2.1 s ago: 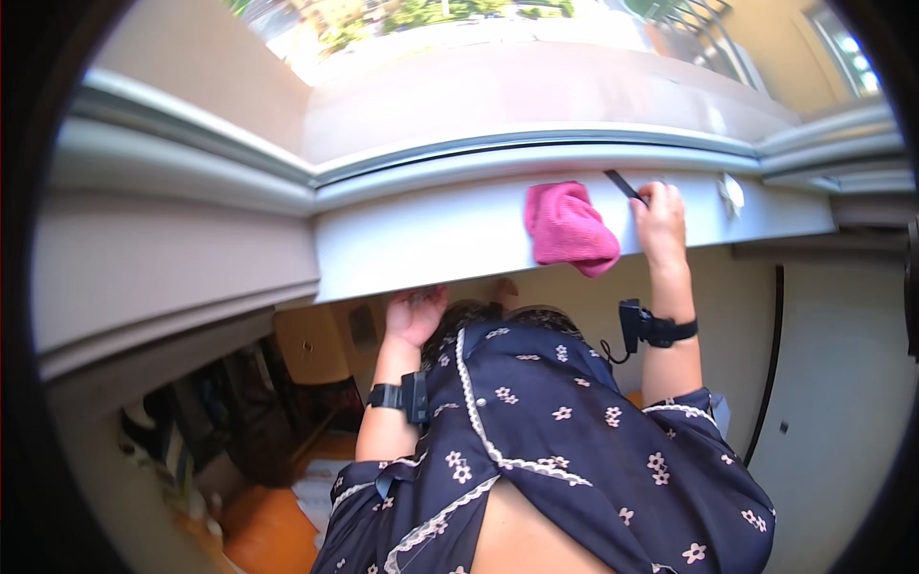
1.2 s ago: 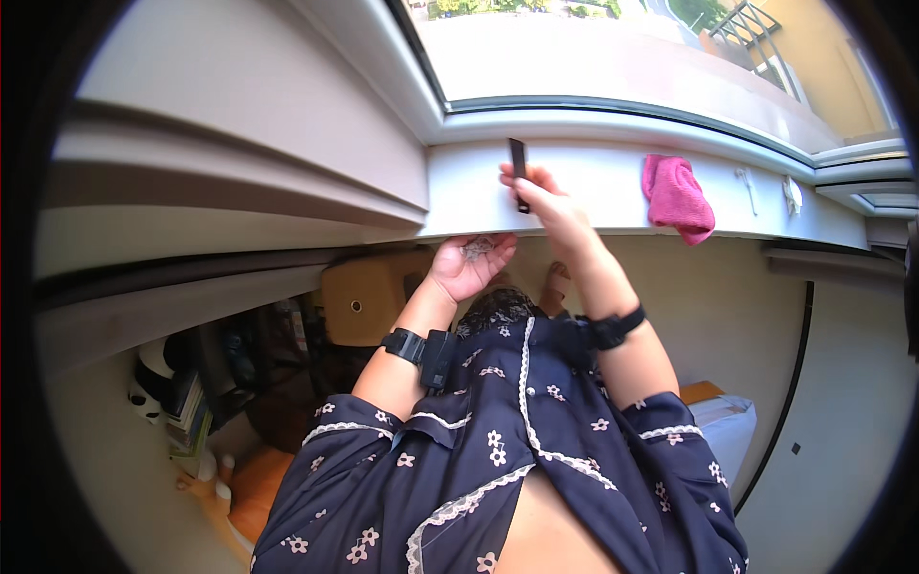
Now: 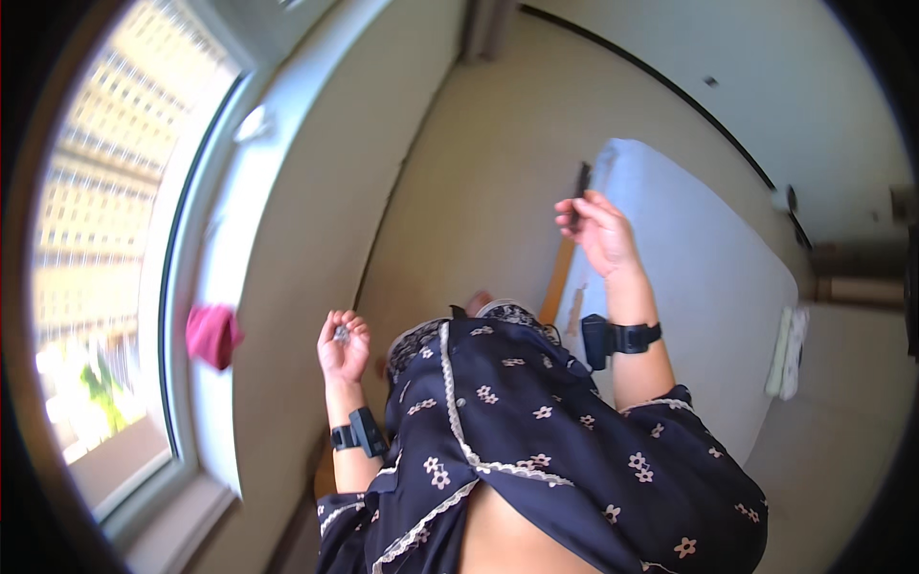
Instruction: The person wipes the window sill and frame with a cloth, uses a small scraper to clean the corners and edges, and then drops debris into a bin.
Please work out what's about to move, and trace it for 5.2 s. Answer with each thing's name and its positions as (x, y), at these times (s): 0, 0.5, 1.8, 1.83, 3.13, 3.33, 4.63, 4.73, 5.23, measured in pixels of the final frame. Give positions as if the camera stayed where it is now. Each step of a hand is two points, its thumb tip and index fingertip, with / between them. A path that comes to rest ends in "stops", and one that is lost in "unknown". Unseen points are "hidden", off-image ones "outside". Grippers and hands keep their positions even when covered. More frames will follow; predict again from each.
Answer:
small black scraper blade: (580, 197) (633, 191) (720, 119) (722, 127) (788, 190) (783, 201) (815, 224) (815, 223) (810, 216)
clump of grey debris: (342, 334) (415, 186) (654, 41) (658, 43) (782, 118) (795, 129) hidden hidden hidden
left hand: (329, 314)/(334, 324) (412, 164)/(418, 167) (653, 36)/(655, 36) (658, 39)/(660, 39) (782, 116)/(784, 117) (797, 130)/(798, 130) (800, 186)/(799, 189) stops
right hand: (579, 202)/(574, 199) (638, 192)/(633, 192) (720, 121)/(720, 123) (722, 129)/(722, 131) (787, 190)/(787, 192) (783, 199)/(781, 199) (816, 222)/(815, 225) (816, 221)/(815, 223) (812, 214)/(811, 216)

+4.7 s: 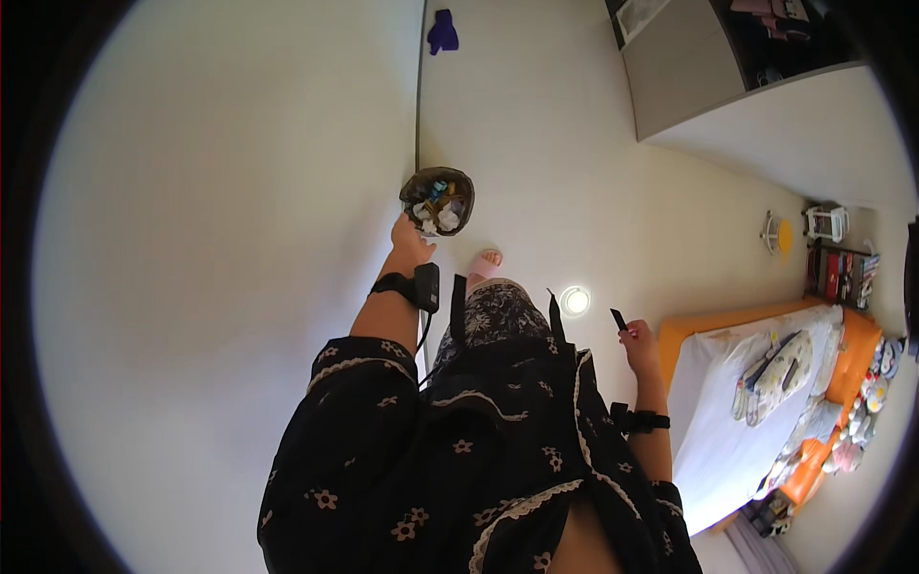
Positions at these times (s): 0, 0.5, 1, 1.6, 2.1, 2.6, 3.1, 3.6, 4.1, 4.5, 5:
small black scraper blade: (622, 324) (607, 350) (596, 436) (551, 490) (535, 492) (539, 500) (571, 551) (539, 565) outside outside outside
left hand: (409, 216)/(421, 219) (404, 198)/(403, 202) (499, 206)/(497, 187) (690, 362)/(704, 354) (688, 497)/(690, 497) outside outside outside outside outside outside
right hand: (621, 332)/(626, 331) (607, 359)/(611, 358) (590, 441)/(592, 441) (547, 493)/(544, 493) (535, 489)/(532, 489) (538, 497)/(535, 497) (574, 547)/(572, 547) (541, 563)/(541, 563) outside outside outside

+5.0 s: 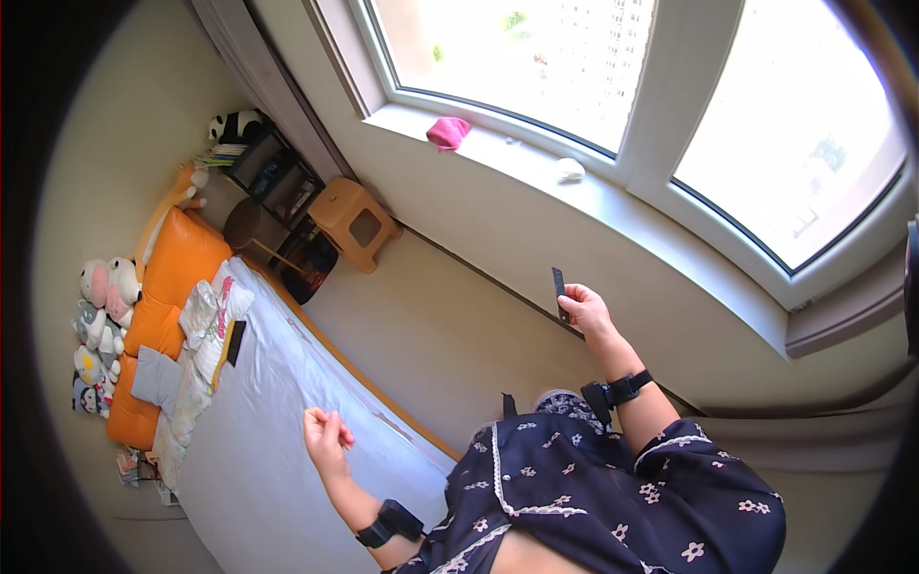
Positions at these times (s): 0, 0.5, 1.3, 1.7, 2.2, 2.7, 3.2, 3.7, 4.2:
small black scraper blade: (560, 294) (452, 201) (427, 130) (430, 132) (421, 131) (421, 131) (412, 115) (401, 109) (400, 107)
left hand: (332, 413)/(327, 419) (282, 371)/(278, 378) (308, 155)/(306, 156) (386, 129)/(390, 125) (398, 127)/(403, 121) (397, 128)/(402, 121) (397, 128)/(402, 120) (389, 127)/(396, 111) (394, 126)/(398, 108)
right hand: (559, 297)/(557, 292) (449, 204)/(450, 204) (424, 134)/(433, 127) (425, 135)/(440, 126) (418, 137)/(433, 126) (417, 138)/(432, 126) (414, 118)/(418, 116) (404, 111)/(405, 110) (405, 111)/(407, 111)

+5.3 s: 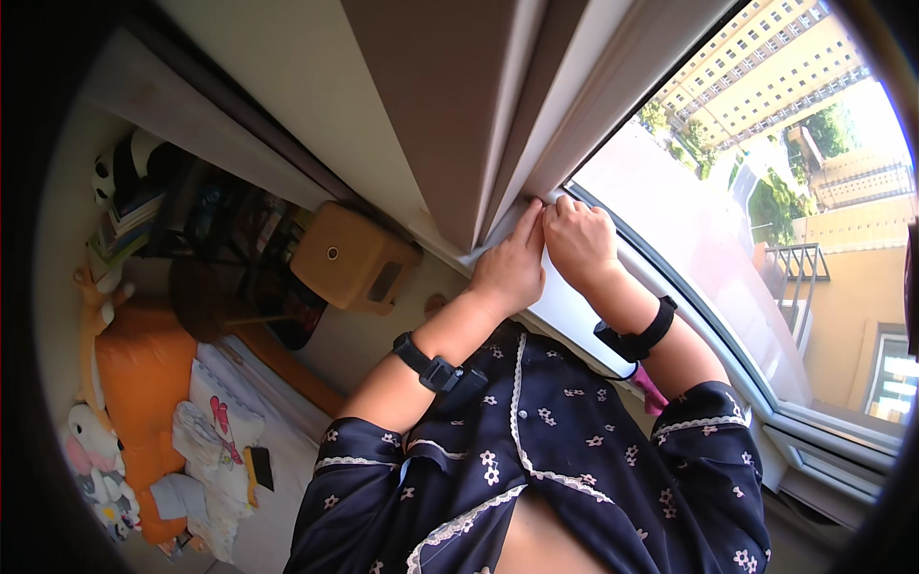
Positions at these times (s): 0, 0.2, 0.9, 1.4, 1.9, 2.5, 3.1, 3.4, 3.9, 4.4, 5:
small black scraper blade: (546, 204) (546, 205) (555, 211) (573, 225) (591, 240) (610, 256) (618, 261) (628, 271) (616, 317) (598, 293) (583, 273)
left hand: (534, 262)/(538, 212) (538, 266)/(543, 215) (547, 272)/(553, 221) (559, 281)/(569, 238) (572, 295)/(587, 253) (591, 310)/(606, 269) (596, 314)/(613, 278) (598, 314)/(620, 283) (570, 297)/(601, 286) (547, 270)/(573, 256) (544, 268)/(565, 259)
right hand: (556, 227)/(558, 222) (558, 228)/(561, 223) (569, 234)/(570, 230) (583, 248)/(585, 243) (600, 262)/(603, 257) (619, 277)/(623, 272) (629, 282)/(631, 278) (637, 292)/(639, 291) (617, 330)/(632, 309) (599, 299)/(612, 285) (583, 283)/(592, 282)

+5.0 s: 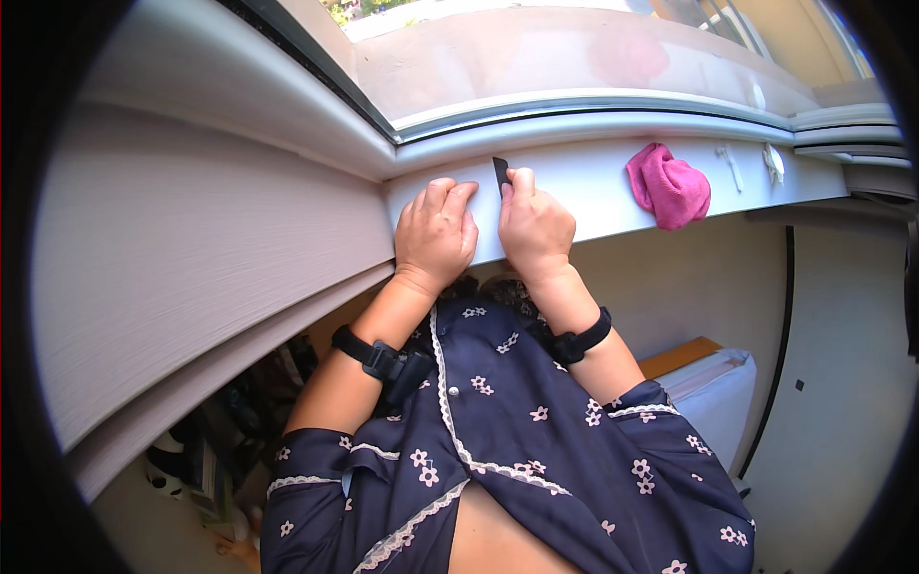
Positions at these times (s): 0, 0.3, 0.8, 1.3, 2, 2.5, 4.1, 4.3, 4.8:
small black scraper blade: (503, 181) (507, 179) (507, 179) (501, 172) (496, 174) (506, 169) (487, 180) (492, 180) (484, 180)
right hand: (512, 188)/(517, 179) (516, 186)/(521, 177) (514, 185)/(520, 182) (511, 183)/(519, 183) (507, 188)/(513, 186) (510, 186)/(516, 179) (490, 193)/(502, 185) (494, 192)/(510, 176) (489, 202)/(502, 164)

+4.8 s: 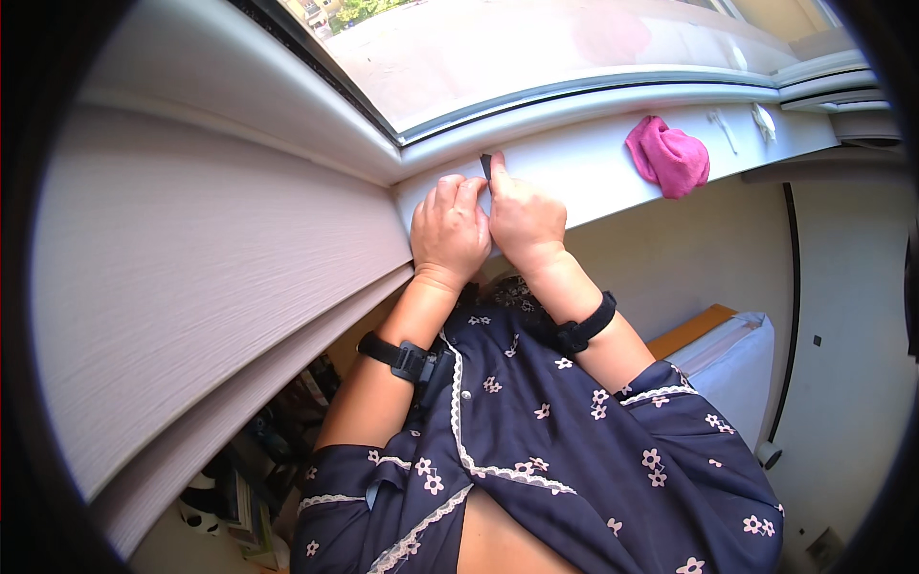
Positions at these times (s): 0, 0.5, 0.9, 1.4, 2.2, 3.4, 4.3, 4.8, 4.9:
left hand: (478, 206)/(482, 184) (473, 207)/(473, 184) (474, 207)/(473, 184) (476, 207)/(478, 183) (477, 208)/(481, 184) (486, 211)/(458, 168) (489, 236)/(442, 181) stops
right hand: (496, 195)/(503, 156) (496, 195)/(492, 159) (499, 193)/(496, 159) (498, 195)/(499, 155) (508, 190)/(503, 155) (507, 180)/(504, 157) (502, 189)/(491, 161) stops

